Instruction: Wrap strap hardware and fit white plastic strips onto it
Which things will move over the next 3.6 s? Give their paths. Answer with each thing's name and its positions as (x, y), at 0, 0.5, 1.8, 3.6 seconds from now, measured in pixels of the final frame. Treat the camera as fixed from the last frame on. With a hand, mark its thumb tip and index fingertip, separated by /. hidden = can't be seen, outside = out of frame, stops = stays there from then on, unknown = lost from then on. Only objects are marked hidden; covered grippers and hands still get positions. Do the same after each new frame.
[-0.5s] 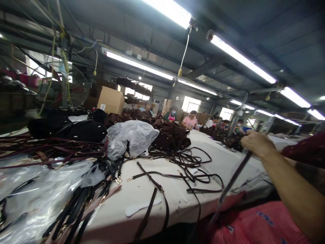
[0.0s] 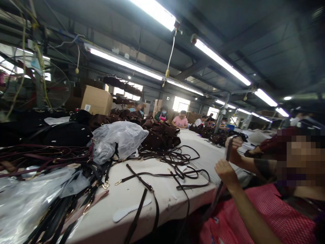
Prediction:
right hand: (220, 162)/(221, 170) outside unknown

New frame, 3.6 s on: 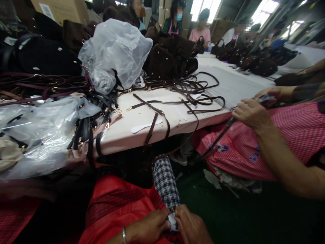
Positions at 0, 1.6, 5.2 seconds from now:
white plastic strip: (172, 220) (167, 210) (168, 224)
left hand: (170, 225)/(171, 226) (169, 231)/(175, 217) (167, 209)/(172, 212)
right hand: (180, 218)/(174, 220) (166, 195)/(165, 200) (164, 211)/(166, 214)

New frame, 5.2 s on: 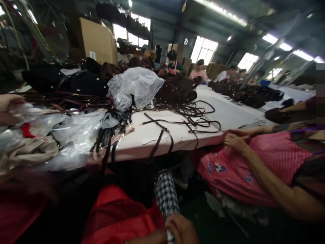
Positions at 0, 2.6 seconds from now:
left hand: (169, 218)/(174, 223) (151, 146)/(156, 140)
right hand: (166, 222)/(167, 227) (156, 121)/(155, 121)

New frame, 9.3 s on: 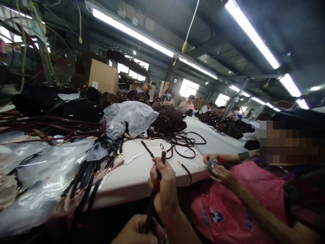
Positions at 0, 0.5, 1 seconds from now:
dark brown strap with gold clasps: (154, 193) (140, 192) (129, 175)
left hand: (157, 235)/(157, 237) (130, 194)/(132, 207) (127, 182)/(126, 188)
right hand: (162, 157)/(157, 160) (187, 179)/(188, 179) (183, 165)/(185, 171)

